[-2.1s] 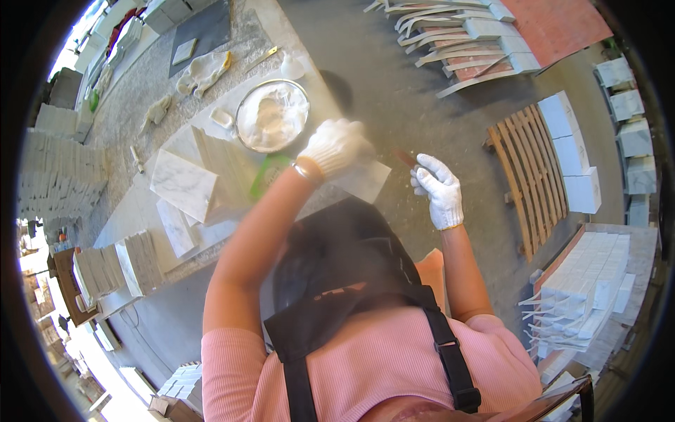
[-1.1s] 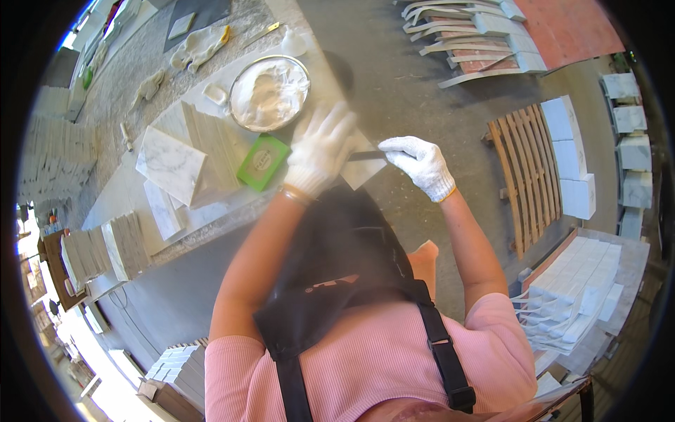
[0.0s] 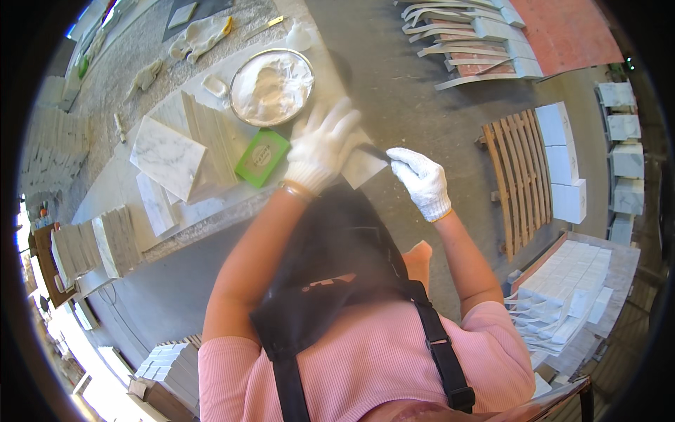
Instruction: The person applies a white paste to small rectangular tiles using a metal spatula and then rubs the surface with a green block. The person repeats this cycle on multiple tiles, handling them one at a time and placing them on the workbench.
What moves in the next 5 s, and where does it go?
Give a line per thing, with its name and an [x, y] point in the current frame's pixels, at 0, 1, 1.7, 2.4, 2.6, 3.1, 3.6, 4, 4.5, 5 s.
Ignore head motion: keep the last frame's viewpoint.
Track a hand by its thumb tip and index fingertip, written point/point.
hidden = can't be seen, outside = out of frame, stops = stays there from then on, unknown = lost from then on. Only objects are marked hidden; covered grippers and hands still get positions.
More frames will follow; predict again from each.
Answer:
small white marble tile: [346, 153] [345, 152] [345, 153] [344, 152] [346, 150] [362, 165] [344, 156] stops
metal spatula blade: [378, 154] [369, 149] [373, 160] [364, 173] [404, 170] [410, 152] [370, 166] [393, 160] [340, 161] [349, 161]
left hand: [353, 139]/[354, 114] [350, 136]/[354, 113] [350, 137]/[354, 113] [350, 136]/[353, 114] [352, 137]/[349, 110] [388, 201]/[400, 160] [345, 163]/[362, 129] [333, 148]/[342, 142] [327, 147]/[335, 142] [328, 145]/[337, 140]
right hand: [396, 166]/[393, 152] [376, 170]/[376, 156] [394, 164]/[388, 153] [387, 176]/[380, 165] [420, 182]/[417, 169] [419, 166]/[417, 152] [378, 180]/[376, 171] [402, 169]/[401, 161] [368, 162]/[354, 149] [376, 160]/[363, 149]

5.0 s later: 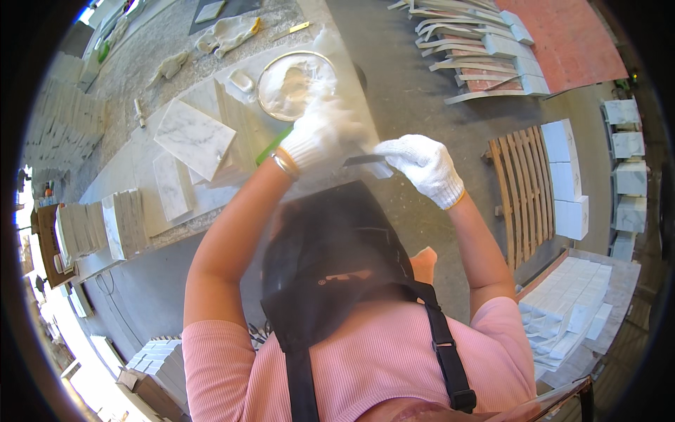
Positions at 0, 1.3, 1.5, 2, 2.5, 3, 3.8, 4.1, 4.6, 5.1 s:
metal spatula blade: [366, 159] [376, 166] [378, 159] [389, 151] [396, 152] stops
left hand: [346, 145]/[355, 141] [349, 146]/[354, 142] [349, 147]/[354, 142] [354, 146]/[358, 140] [355, 148]/[355, 141] [353, 146]/[357, 140] [349, 149]/[354, 142] [351, 149]/[355, 144] [351, 152]/[354, 143] [356, 157]/[354, 145]
right hand: [392, 161]/[380, 149] [398, 172]/[389, 158] [401, 171]/[395, 155] [398, 173]/[398, 154] [408, 177]/[408, 156] [407, 175]/[407, 155] [406, 174]/[406, 156] stops

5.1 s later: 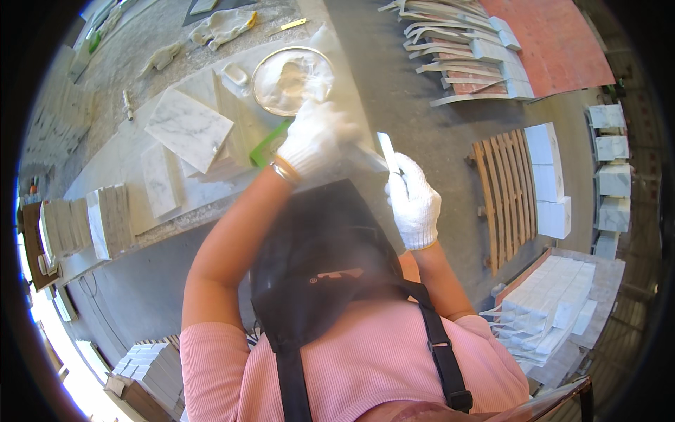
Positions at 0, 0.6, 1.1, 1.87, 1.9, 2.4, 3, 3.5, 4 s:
small white marble tile: [354, 151] [344, 159] [354, 167] [350, 158] [349, 158] [353, 153] stops
metal spatula blade: [388, 152] [368, 144] [409, 163] [373, 154] [374, 156] [369, 156] [374, 160] [374, 161] [376, 145]
left hand: [348, 154]/[347, 142] [348, 149]/[350, 140] [350, 190]/[357, 166] [356, 184]/[356, 135] [356, 183]/[356, 135] [355, 180]/[360, 138] [356, 179]/[353, 134] [356, 178]/[356, 132] [355, 177]/[358, 126]
right hand: [394, 174]/[396, 157] [375, 162]/[377, 143] [413, 178]/[412, 164] [379, 162]/[371, 151] [379, 166]/[371, 154] [378, 165]/[369, 155] [383, 167]/[376, 157] [384, 171]/[378, 161] [390, 156]/[389, 144]

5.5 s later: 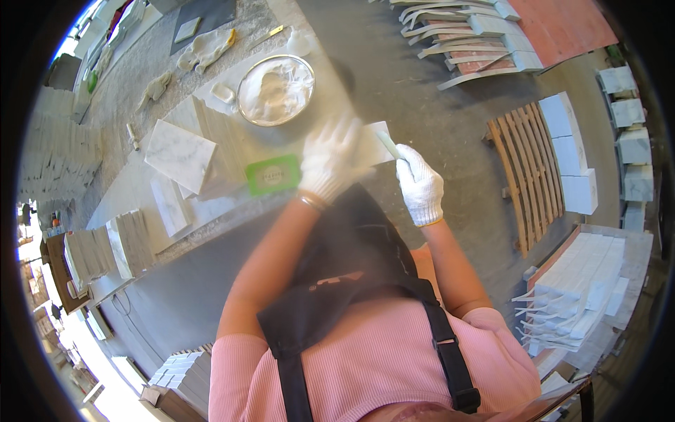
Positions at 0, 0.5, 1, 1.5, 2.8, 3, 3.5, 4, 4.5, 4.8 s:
small white marble tile: [355, 149] [362, 144] [367, 142] [364, 145] [372, 183] [365, 186] [356, 203] [344, 206] [365, 190] [363, 152]
metal spatula blade: [390, 146] [388, 146] [380, 147] [382, 149] [393, 138] [390, 166] [389, 118] [299, 101] stops
left hand: [367, 169]/[355, 121] [375, 163]/[363, 120] [383, 164]/[368, 120] [371, 152]/[364, 124] [371, 212]/[375, 171] [360, 200]/[376, 175] [329, 180]/[349, 186] [323, 187]/[342, 195] [317, 170]/[318, 160] [302, 185]/[290, 149]
right hand: [401, 162]/[401, 149] [400, 159]/[398, 145] [396, 159]/[393, 143] [401, 160]/[400, 142] [415, 160]/[417, 140] [408, 174]/[405, 165] [422, 127]/[422, 113] [335, 88]/[335, 67] [387, 160]/[383, 158] [391, 132]/[382, 136]

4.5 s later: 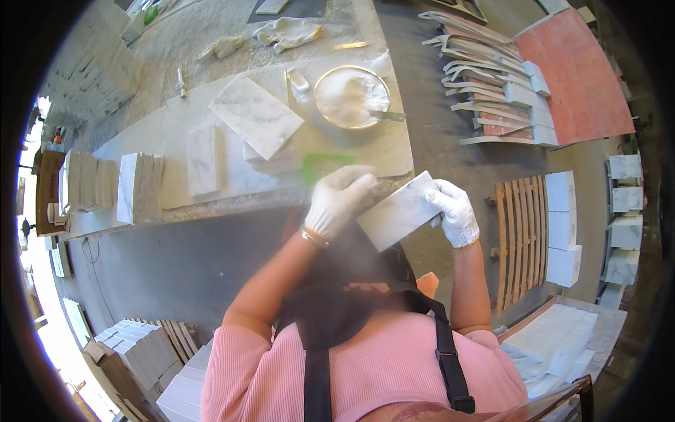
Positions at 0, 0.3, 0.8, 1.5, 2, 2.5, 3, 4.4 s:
small white marble tile: [400, 211] [401, 179] [386, 164] [397, 162] [392, 159] [388, 169] stops
green sanding block: [328, 169] [328, 169] [359, 172] [422, 207] [451, 207] [426, 170] [428, 165] [431, 175]
left hand: [371, 180]/[369, 172] [348, 189]/[351, 154] [365, 194]/[361, 143] [416, 177]/[421, 186] [424, 186]/[423, 163] [394, 196]/[406, 160] [397, 198]/[411, 163] [400, 191]/[412, 163]
right hand: [428, 190]/[421, 188] [432, 168]/[422, 170] [410, 158]/[417, 156] [428, 213]/[423, 177] [452, 212]/[457, 179] [427, 164]/[435, 146] [424, 161]/[437, 143] [427, 166]/[435, 150]

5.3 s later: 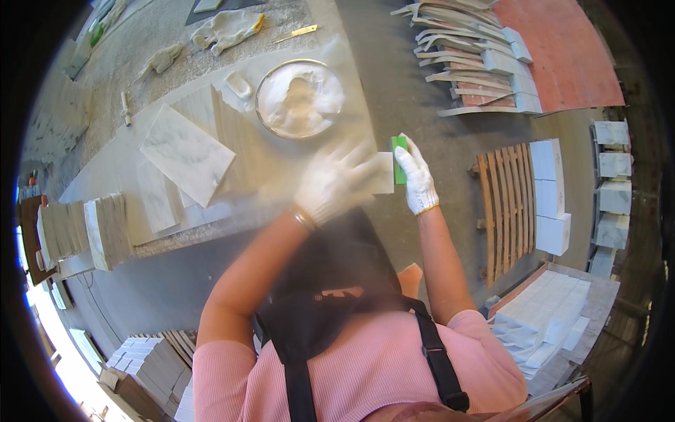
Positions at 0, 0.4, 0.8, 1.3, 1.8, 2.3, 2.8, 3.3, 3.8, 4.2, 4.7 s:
small white marble tile: [355, 173] [354, 174] [355, 173] [355, 173] [360, 171] [360, 165] [368, 161] stops
green sanding block: [400, 160] [400, 163] [401, 167] [400, 176] [417, 172] [409, 189] [400, 180] [397, 168] [399, 178] [399, 175] [405, 190]
left hand: [366, 199]/[378, 161] [365, 200]/[379, 161] [365, 200]/[378, 162] [366, 199]/[379, 162] [362, 190]/[380, 180] [362, 173]/[364, 139] [370, 175]/[377, 138] stops
right hand: [402, 151]/[406, 136] [399, 154]/[405, 137] [396, 161]/[408, 137] [394, 169]/[409, 143] [432, 166]/[416, 145] [426, 182]/[407, 158] [397, 178]/[402, 147] [392, 167]/[399, 138] [395, 179]/[400, 146] [396, 175]/[402, 143] [405, 184]/[402, 155]

